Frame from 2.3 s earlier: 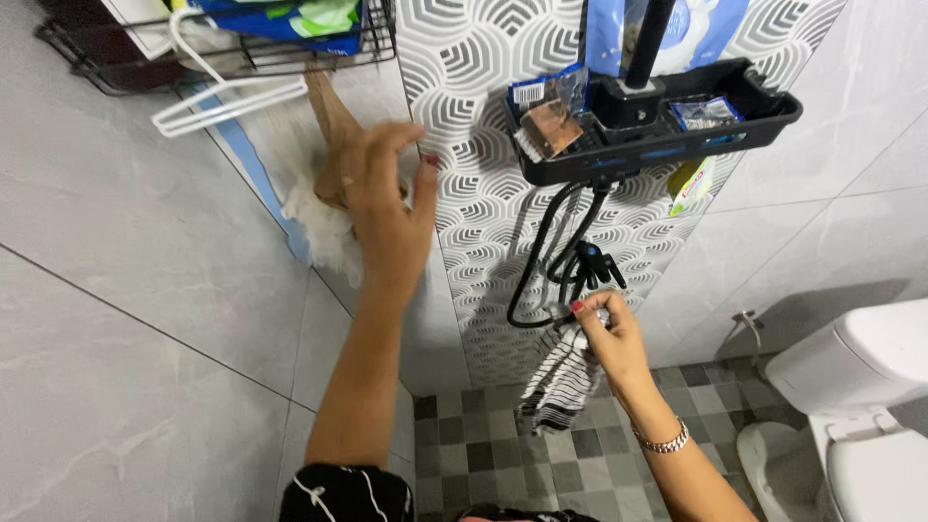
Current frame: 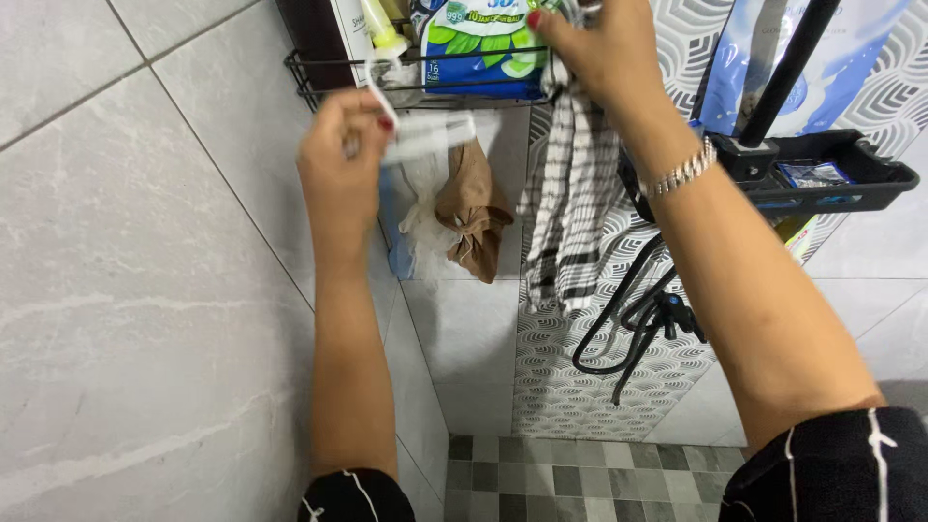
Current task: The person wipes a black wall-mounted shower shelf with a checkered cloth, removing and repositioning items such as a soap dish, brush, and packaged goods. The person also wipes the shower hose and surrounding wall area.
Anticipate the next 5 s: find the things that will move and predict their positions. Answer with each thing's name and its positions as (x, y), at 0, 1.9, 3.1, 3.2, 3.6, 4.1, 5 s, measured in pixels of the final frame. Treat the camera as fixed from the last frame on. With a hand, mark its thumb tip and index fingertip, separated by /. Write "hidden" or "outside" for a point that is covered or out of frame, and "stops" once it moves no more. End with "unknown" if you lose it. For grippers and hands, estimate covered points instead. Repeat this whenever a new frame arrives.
black and white checkered cloth: (568, 188) (594, 379) (578, 375) (579, 378) (581, 374) (601, 300) (626, 318)
small white plastic hanger: (406, 133) (544, 260) (525, 263) (525, 263) (531, 260) (544, 143) (542, 192)
green and blue sanitary pad pack: (483, 41) (483, 41) (483, 41) (483, 41) (483, 41) (483, 41) (482, 3)
small pale yellow pump bottle: (381, 26) hidden (391, 31) (391, 36) (400, 29) outside (386, 18)
right hand: (544, 14)/outside (558, 273)/(551, 272) (545, 275)/(534, 278) (547, 275)/(536, 278) (550, 271)/(540, 276) (572, 147)/(565, 135) (569, 180)/(569, 176)

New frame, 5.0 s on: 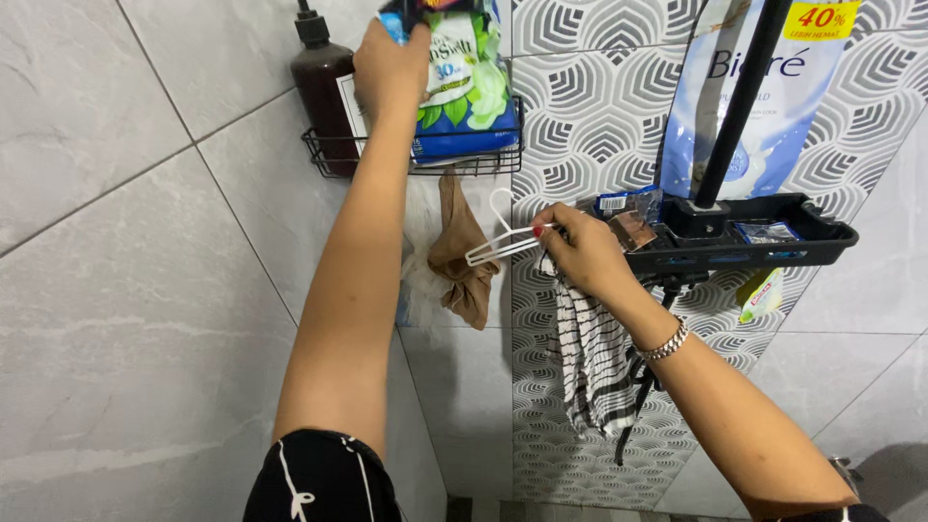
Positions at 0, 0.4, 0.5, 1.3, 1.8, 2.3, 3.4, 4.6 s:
black and white checkered cloth: (594, 355) (557, 359) (546, 368) (545, 300) (527, 330) (652, 420) (738, 424) (767, 410)
small white plastic hanger: (513, 239) (494, 265) (487, 267) (532, 206) (506, 216) stops
wooden scrub brush: (632, 231) (632, 231) (632, 231) (632, 231) (632, 231) (632, 231) (676, 229) (795, 274)
blue and silver foil sachet: (628, 203) (628, 203) (628, 203) (628, 203) (628, 203) (628, 203) hidden (654, 252)
green and blue sanitary pad pack: (464, 87) (468, 114) stops
crumpled black plastic package: (428, 12) hidden hidden hidden hidden hidden hidden (475, 38)
left hand: (426, 28)/(398, 36) (431, 63)/(381, 31) (399, 128)/(361, 96) (487, 285)/(458, 264) (463, 301)/(452, 281) (553, 296)/(546, 271) (651, 227)/(631, 212) (626, 262)/(626, 249)
right hand: (538, 230)/(540, 226) (519, 253)/(518, 248) (511, 258)/(509, 253) (552, 198)/(551, 197) (537, 232)/(544, 220) (638, 303)/(638, 296) (735, 317)/(737, 315) (806, 287)/(832, 266)

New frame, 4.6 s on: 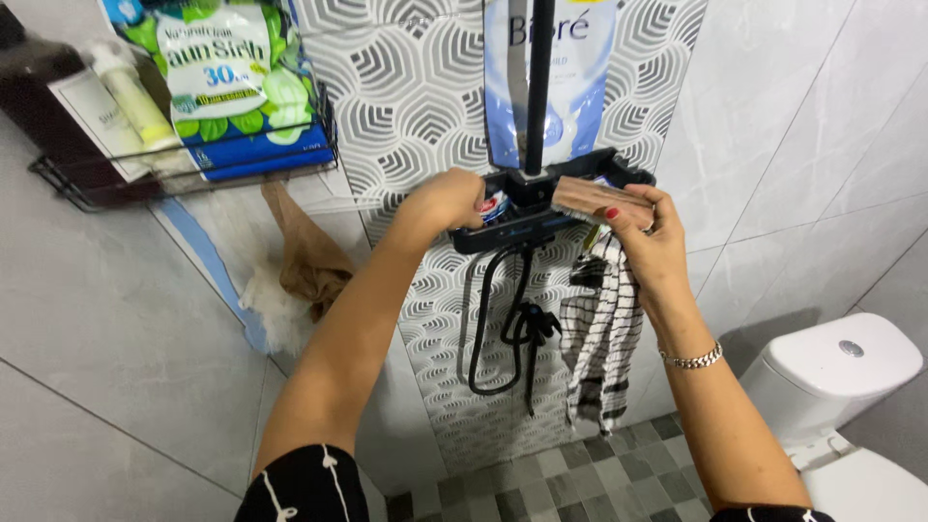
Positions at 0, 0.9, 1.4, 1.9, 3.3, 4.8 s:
black and white checkered cloth: (602, 326) (553, 286) (574, 298) (573, 262) (661, 252) (498, 206)
wooden scrub brush: (600, 203) (478, 201) (485, 197) (493, 210) stops
blue and silver foil sachet: (490, 207) (451, 152) (420, 212) (412, 220) (480, 173) (469, 189)
light blue Biore refill pouch: (548, 65) (548, 65) (548, 65) (548, 65) (669, 76) (433, 59)
green and blue sanitary pad pack: (239, 87) (239, 87) (239, 87) (239, 87) (239, 87) (259, 101)
left hand: (474, 222)/(472, 209) (422, 142)/(423, 133) (397, 198)/(398, 191) (384, 207)/(386, 201) (456, 161)/(461, 159) (279, 66)/(175, 12)
right hand: (608, 212)/(626, 189) (483, 202)/(510, 167) (511, 195)/(511, 174) (566, 141)/(559, 133) (717, 92)/(709, 107) (499, 32)/(512, 65)

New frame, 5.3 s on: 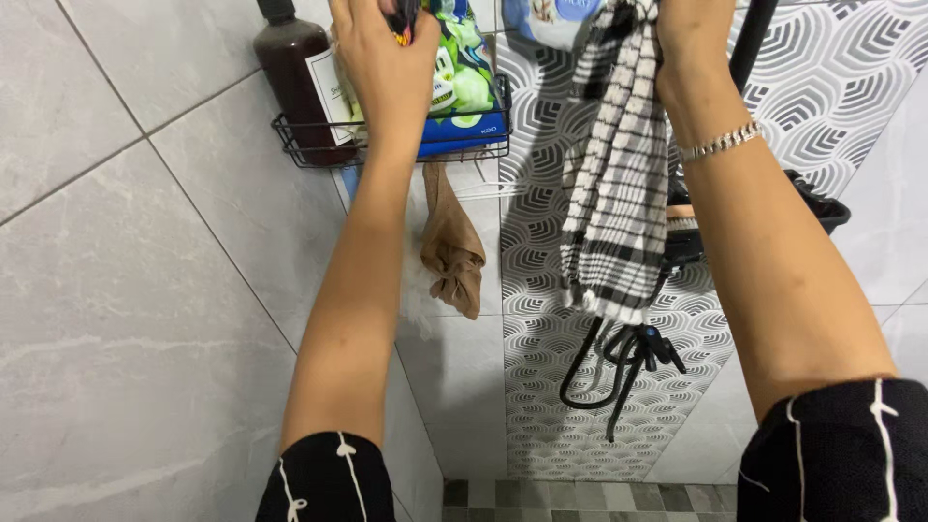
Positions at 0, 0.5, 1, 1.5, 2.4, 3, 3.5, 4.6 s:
black and white checkered cloth: (616, 167) (580, 166) (547, 166) (543, 179) (605, 348) (729, 492) (750, 521) (750, 471)
small blue-edged sachet: (769, 218) (769, 218) (769, 218) (769, 218) (769, 218) (778, 238) stops
light blue Biore refill pouch: (558, 17) (536, 14) (517, 10) (507, 22) (520, 70) stops
green and blue sanitary pad pack: (457, 80) (458, 88) (452, 87) (452, 81) (463, 115) stops
crumpled black plastic package: (406, 17) (430, 28) (425, 17) hidden hidden hidden hidden hidden
left hand: (427, 12)/(391, 5) (436, 28)/(404, 12) (454, 55)/outside (434, 17)/outside (573, 219)/(563, 200) (758, 235)/(770, 224) (751, 237)/(753, 233) (764, 408)/(777, 368)

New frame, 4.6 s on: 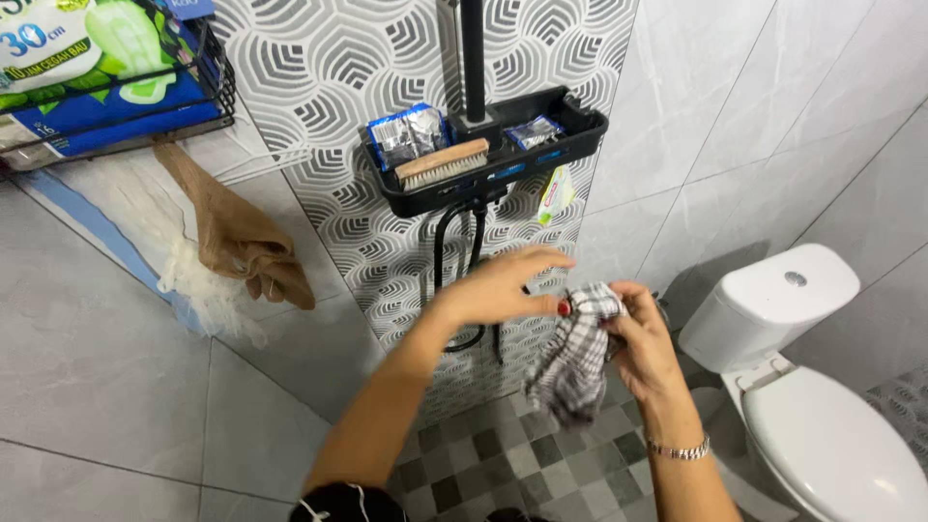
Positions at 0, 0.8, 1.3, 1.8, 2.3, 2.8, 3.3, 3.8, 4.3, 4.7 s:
black and white checkered cloth: (574, 355) (513, 401) (568, 431) (546, 427) (566, 440) (601, 460) (584, 389) (618, 378) (678, 333) (686, 322)
wooden scrub brush: (442, 164) (442, 164) (435, 154) (420, 132) (558, 365) (607, 359) (717, 346) (778, 320) (784, 296) (784, 296)
left hand: (565, 302)/(571, 259) (550, 321)/(545, 315) (428, 174)/(411, 142) (437, 167)/(407, 134) (555, 370)/(549, 336) (597, 449)/(594, 416) (583, 368)/(580, 362) (617, 365)/(602, 356) (671, 332)/(665, 321) (670, 312)/(679, 288)
right hand: (607, 321)/(610, 289) (549, 354)/(549, 339) (559, 368)/(552, 363) (557, 371)/(559, 334) (589, 379)/(579, 366) (630, 382)/(613, 378) (720, 359)/(708, 364) (770, 325)/(763, 333) (752, 313)/(744, 313) (706, 319)/(693, 307)

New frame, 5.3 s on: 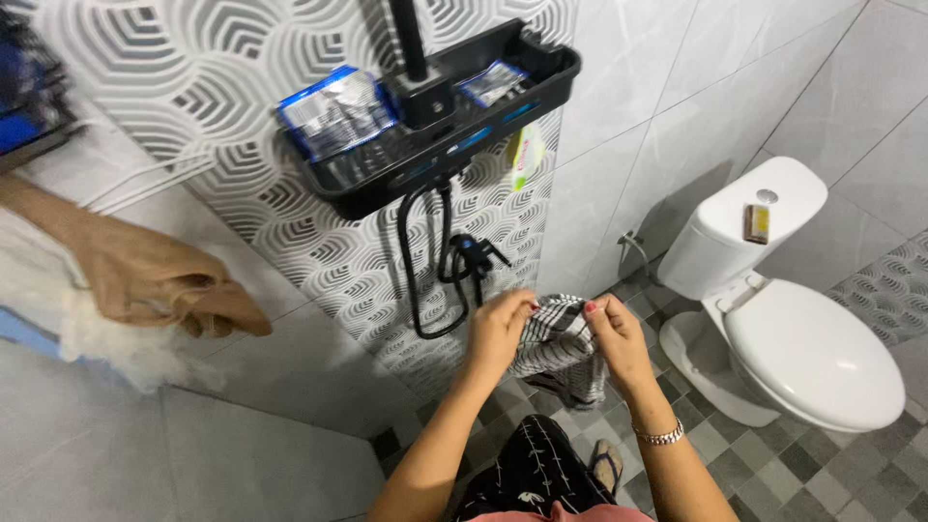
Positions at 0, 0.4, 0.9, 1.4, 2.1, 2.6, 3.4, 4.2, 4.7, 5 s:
black and white checkered cloth: (560, 348) (494, 378) (426, 343) (282, 259) (280, 251) (424, 219) (370, 228) (417, 245) (375, 270) (362, 269)
blue and silver foil sachet: (336, 112) (336, 112) (336, 112) (336, 112) (336, 112) (336, 112) (336, 112) hidden hidden (174, 144)
left hand: (523, 303)/(529, 289) (417, 309)/(417, 303) (234, 322)/(204, 309) (147, 248)/(129, 229) (169, 244)/(159, 234) (171, 247)/(159, 234) (161, 254)/(149, 227) (191, 258)/(181, 230) (160, 187)/(178, 185) (124, 133)/(146, 114)
right hand: (586, 309)/(587, 321) (543, 350)/(523, 336) (441, 279)/(431, 260) (255, 249)/(230, 219) (272, 235)/(249, 203) (382, 184)/(380, 159) (340, 207)/(361, 181) (427, 184)/(433, 157) (391, 200)/(396, 164) (376, 204)/(380, 168)

